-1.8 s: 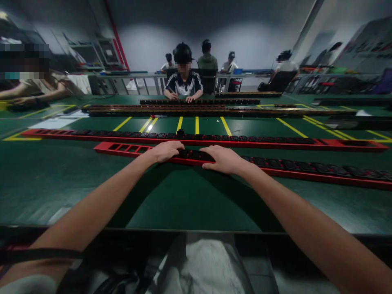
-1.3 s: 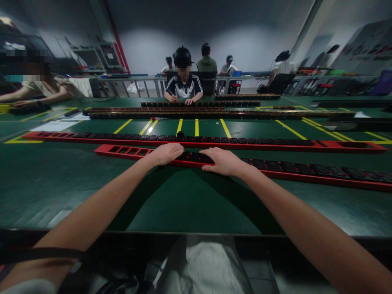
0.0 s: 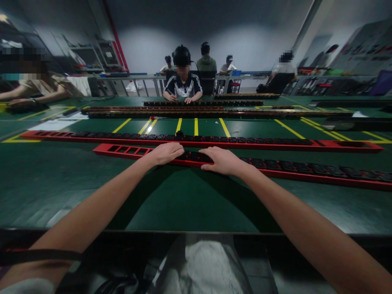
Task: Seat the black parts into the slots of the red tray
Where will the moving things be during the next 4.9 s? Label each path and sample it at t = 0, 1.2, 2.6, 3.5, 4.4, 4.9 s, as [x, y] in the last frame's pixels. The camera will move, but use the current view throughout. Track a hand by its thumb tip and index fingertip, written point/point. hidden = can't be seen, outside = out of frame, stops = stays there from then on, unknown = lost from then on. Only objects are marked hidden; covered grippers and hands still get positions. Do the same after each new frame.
left hand: [184, 150]/[182, 154] [186, 151]/[183, 155] [192, 166]/[191, 154] [193, 165]/[195, 150] stops

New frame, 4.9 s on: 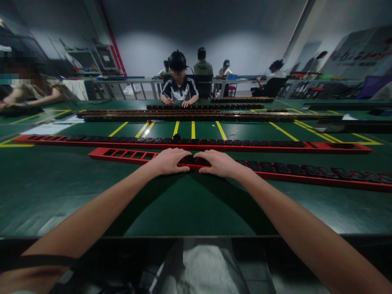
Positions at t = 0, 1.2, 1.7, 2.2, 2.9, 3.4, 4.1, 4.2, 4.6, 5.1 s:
left hand: [190, 168]/[191, 155] [188, 171]/[183, 159] [187, 170]/[183, 160] [187, 170]/[187, 157] [188, 169]/[185, 160] [188, 169]/[184, 159] [188, 169]/[187, 157] [189, 168]/[192, 154] [190, 167]/[191, 159] [186, 166]/[187, 156]
right hand: [199, 170]/[194, 156] [199, 171]/[190, 153] [195, 173]/[183, 157] [193, 172]/[184, 150] [194, 173]/[183, 158] [194, 173]/[184, 157] [195, 173]/[186, 158] [195, 171]/[188, 158] [198, 169]/[191, 159] [200, 169]/[189, 156]

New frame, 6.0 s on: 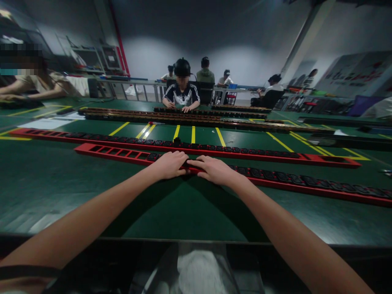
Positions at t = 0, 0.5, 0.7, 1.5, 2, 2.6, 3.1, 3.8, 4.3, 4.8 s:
right hand: [198, 174]/[187, 162] [197, 174]/[187, 162] [198, 174]/[187, 161] [199, 175]/[188, 161] [204, 176]/[195, 155] [197, 172]/[187, 159] [197, 172]/[187, 159] [196, 172]/[187, 160] [196, 172]/[186, 160] [203, 176]/[196, 156]

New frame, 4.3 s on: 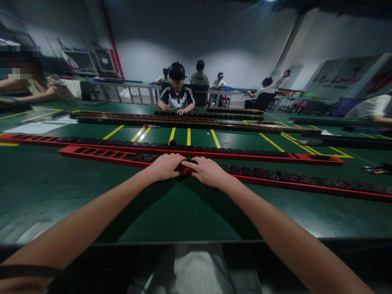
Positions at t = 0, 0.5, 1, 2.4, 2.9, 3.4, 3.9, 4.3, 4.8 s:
right hand: [191, 173]/[182, 162] [199, 177]/[191, 158] [208, 177]/[197, 159] [193, 176]/[183, 164] [193, 177]/[183, 163] [193, 175]/[183, 164] [196, 177]/[184, 161] [214, 179]/[202, 157] [197, 174]/[190, 159]

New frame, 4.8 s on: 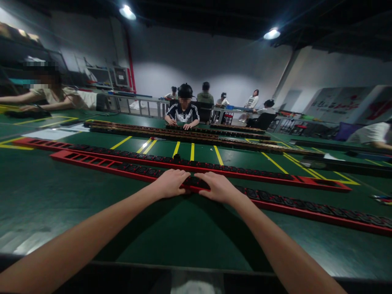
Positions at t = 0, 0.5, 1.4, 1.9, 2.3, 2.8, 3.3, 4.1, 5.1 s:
right hand: [200, 192]/[194, 175] [195, 194]/[187, 178] [196, 195]/[186, 181] [195, 195]/[186, 179] [195, 195]/[186, 177] [195, 196]/[186, 180] [210, 199]/[204, 174] [197, 192]/[187, 176] [198, 192]/[190, 181]

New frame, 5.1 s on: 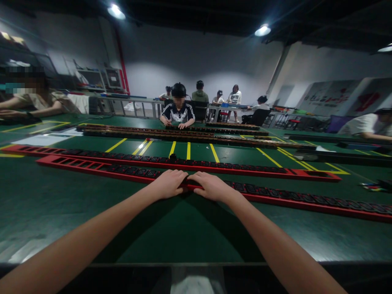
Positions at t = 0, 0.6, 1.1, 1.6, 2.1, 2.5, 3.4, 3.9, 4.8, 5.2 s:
right hand: [194, 190]/[186, 179] [193, 189]/[187, 180] [196, 192]/[187, 178] [209, 194]/[198, 174] [194, 190]/[188, 174] [193, 191]/[185, 173] [194, 192]/[184, 180] [194, 192]/[184, 180] [194, 193]/[185, 174] [207, 196]/[198, 172]

